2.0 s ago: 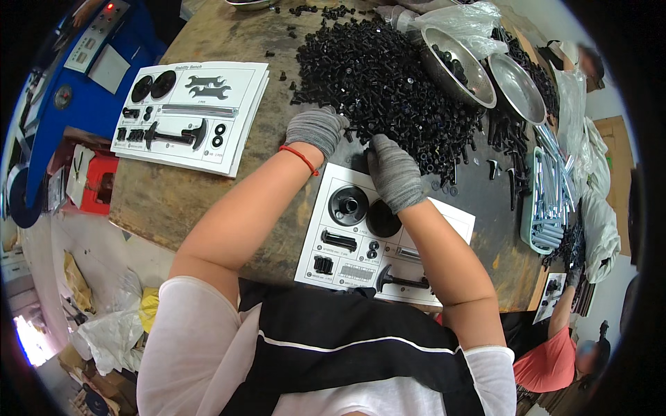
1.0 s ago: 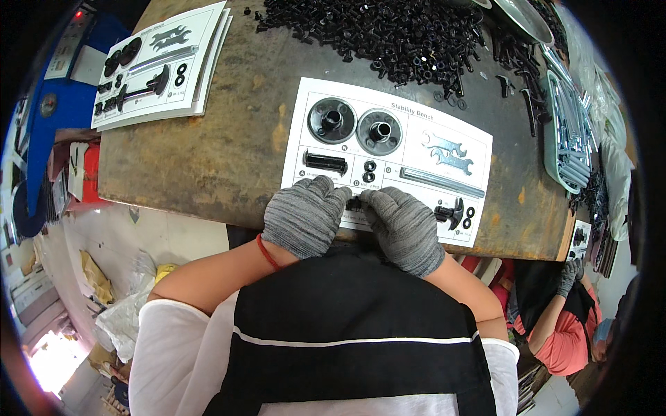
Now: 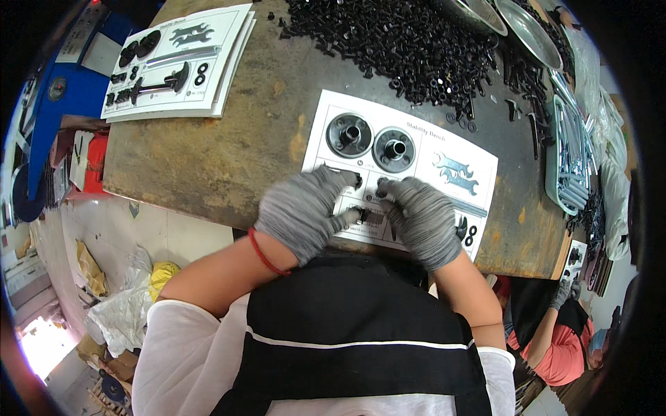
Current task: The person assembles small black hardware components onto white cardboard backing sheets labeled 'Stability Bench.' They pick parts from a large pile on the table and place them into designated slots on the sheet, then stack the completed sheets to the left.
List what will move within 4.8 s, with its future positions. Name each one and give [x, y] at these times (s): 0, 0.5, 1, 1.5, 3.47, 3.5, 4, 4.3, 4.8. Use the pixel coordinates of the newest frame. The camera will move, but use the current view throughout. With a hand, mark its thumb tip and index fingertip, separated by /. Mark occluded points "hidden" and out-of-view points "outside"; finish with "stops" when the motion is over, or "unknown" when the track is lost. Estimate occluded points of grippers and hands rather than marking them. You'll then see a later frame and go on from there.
white Stability Bench hardware sheet: [401, 175] [401, 175] [401, 175] [401, 175] [401, 175] [401, 175] [394, 175] [375, 185] [317, 226]
short black bolt: hidden hidden hidden [299, 95] [370, 217] stops
short black bolt: hidden hidden hidden [379, 95] [377, 217] stops
left hand: [355, 215]/[346, 175] [322, 62]/[325, 54] [346, 64]/[340, 61] [289, 98]/[285, 94] [372, 229]/[373, 198] [373, 229]/[375, 197] [337, 248]/[329, 212] [331, 284]/[330, 269] [281, 278]/[282, 271]
right hand: [387, 205]/[383, 185] [375, 88]/[370, 83] [369, 65]/[375, 62] [385, 93]/[385, 87] [421, 220]/[427, 202] [433, 221]/[441, 203] [489, 240]/[489, 225] [451, 279]/[445, 263] [351, 321]/[342, 303]

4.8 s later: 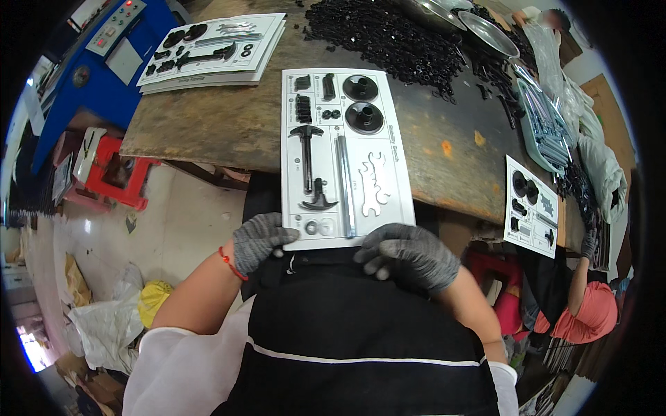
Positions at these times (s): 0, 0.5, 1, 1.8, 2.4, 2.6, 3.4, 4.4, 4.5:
white Stability Bench hardware sheet: [341, 156] [307, 149] [318, 155] [312, 68] [213, 55] [218, 60] [224, 32] stops
white Stability Bench hardware sheet: [532, 208] [532, 208] [532, 208] [532, 208] [532, 208] [532, 208] [532, 208] [477, 211] [471, 206]
left hand: [300, 232]/[299, 233] [217, 172]/[219, 182] [236, 195]/[256, 184] [204, 61]/[236, 53] [150, 43]/[153, 51] [151, 54]/[153, 61] [343, 56]/[339, 41] [452, 194]/[456, 160] [442, 191]/[443, 157]
right hand: [384, 244]/[369, 242] [376, 80]/[381, 74] [389, 94]/[386, 91] [427, 57]/[420, 52] [280, 54]/[284, 55] [278, 59]/[284, 61] [481, 132]/[482, 129] [540, 235]/[537, 237] [536, 228]/[532, 227]

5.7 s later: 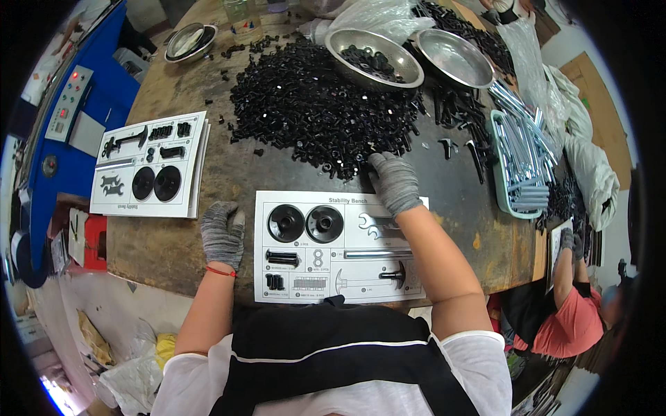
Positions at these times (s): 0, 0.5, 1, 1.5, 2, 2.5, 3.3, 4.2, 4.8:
long black T-handle bolt: hidden hidden hidden hidden hidden hidden hidden [454, 126] [373, 283]
pair of black nuts: hidden hidden [376, 184] [359, 187] [357, 187] [345, 181] [320, 254] stops
left hand: [239, 215]/[234, 206] [240, 215]/[236, 208] [241, 213]/[237, 207] [242, 213]/[239, 207] [245, 213]/[239, 207] [242, 213]/[239, 207] [241, 216]/[239, 209] [234, 216]/[231, 211] [360, 290]/[356, 276]
right hand: [374, 173]/[372, 161] [384, 160]/[387, 152] [377, 193]/[381, 184] [362, 208]/[364, 195] [359, 199]/[364, 181] [348, 185]/[350, 173] [321, 268]/[320, 249] [447, 125]/[443, 128] [395, 284]/[396, 271]

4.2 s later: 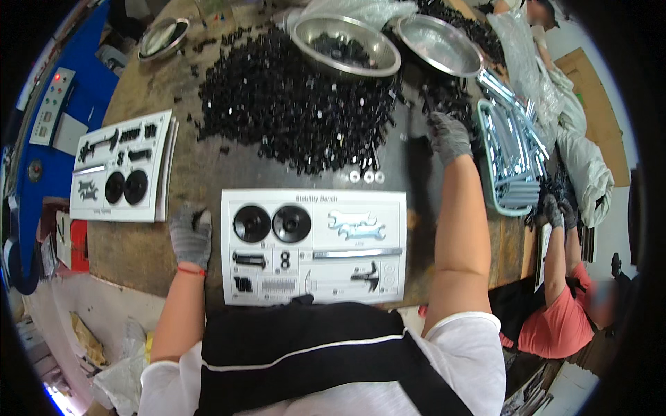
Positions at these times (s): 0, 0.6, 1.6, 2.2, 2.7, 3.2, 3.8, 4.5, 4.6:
long black T-handle bolt: [437, 116] [344, 284] [334, 286] stops
pair of black washers: hidden hidden hidden hidden [364, 54] [372, 47] [390, 275] stops
left hand: [205, 216]/[202, 210] [333, 291]/[329, 277] [212, 228]/[207, 225] [214, 227]/[209, 225] [213, 224]/[209, 223] [210, 224]/[205, 221] [201, 222]/[197, 220] stops
right hand: [429, 116]/[425, 119] [369, 285]/[371, 272] [344, 61]/[343, 51] [355, 54]/[348, 42] [359, 55]/[373, 29] [368, 53]/[373, 41] [393, 278]/[395, 271] stops

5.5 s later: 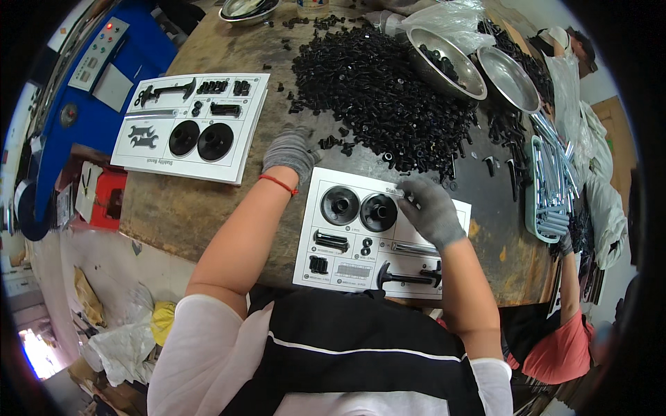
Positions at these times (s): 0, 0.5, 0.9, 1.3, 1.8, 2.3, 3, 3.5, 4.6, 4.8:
short black bolts: hidden [302, 161] [292, 158] [328, 206] [349, 268] [350, 269] [344, 269] stops
short black bolts: hidden [351, 148] [346, 134] [370, 206] [353, 270] stops
short black bolt: hidden hidden hidden hidden hidden hidden hidden [330, 140] [371, 275] [366, 274]
short black bolt: hidden hidden hidden hidden hidden hidden hidden [340, 137] [377, 280] [373, 277]
left hand: [321, 154]/[308, 136] [299, 172]/[289, 162] [301, 159]/[288, 158] [324, 208]/[318, 202] [341, 277]/[341, 258] [348, 278]/[342, 257] [318, 150]/[314, 138] [335, 147]/[322, 140] [354, 280]/[357, 267] [353, 281]/[356, 270]
right hand: [400, 201]/[400, 188] [358, 159]/[362, 150] [359, 150]/[352, 143] [375, 204]/[375, 196] [359, 280]/[359, 269] [362, 271]/[364, 265] [349, 137]/[350, 128] [349, 134]/[357, 130] [380, 278]/[378, 269] [368, 280]/[369, 272]

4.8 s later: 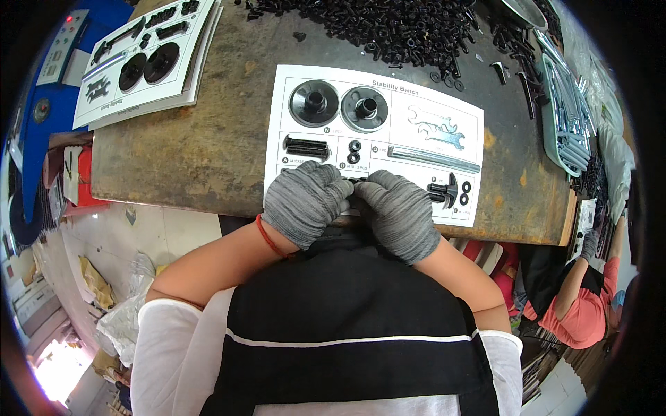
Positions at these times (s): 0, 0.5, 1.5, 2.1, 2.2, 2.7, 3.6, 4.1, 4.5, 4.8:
white Stability Bench hardware sheet: [375, 145] [375, 145] [380, 143] [322, 87] [273, 65] [146, 53] [130, 58] stops
short black bolt: [352, 182] [352, 187] [317, 170] [317, 170] [317, 170] [317, 170] [317, 170] hidden hidden hidden
short black bolt: [360, 182] [357, 187] [330, 171] [330, 171] [330, 171] [330, 171] [330, 171] hidden hidden hidden
left hand: [342, 203]/[345, 187] [353, 201]/[348, 172] [290, 187]/[283, 159] [119, 140]/[176, 100] [86, 131]/[130, 89] [63, 91]/[72, 87] [61, 104]/[60, 101] [323, 144]/[328, 98] [425, 192]/[443, 163] [147, 88]/[143, 69]
right hand: [362, 201]/[362, 189] [370, 187]/[368, 180] [481, 163]/[485, 149] [509, 127]/[503, 99] [493, 91]/[483, 63] outside [263, 36]/[268, 29] [437, 168]/[436, 150] [488, 212]/[485, 203] [460, 194]/[457, 187]

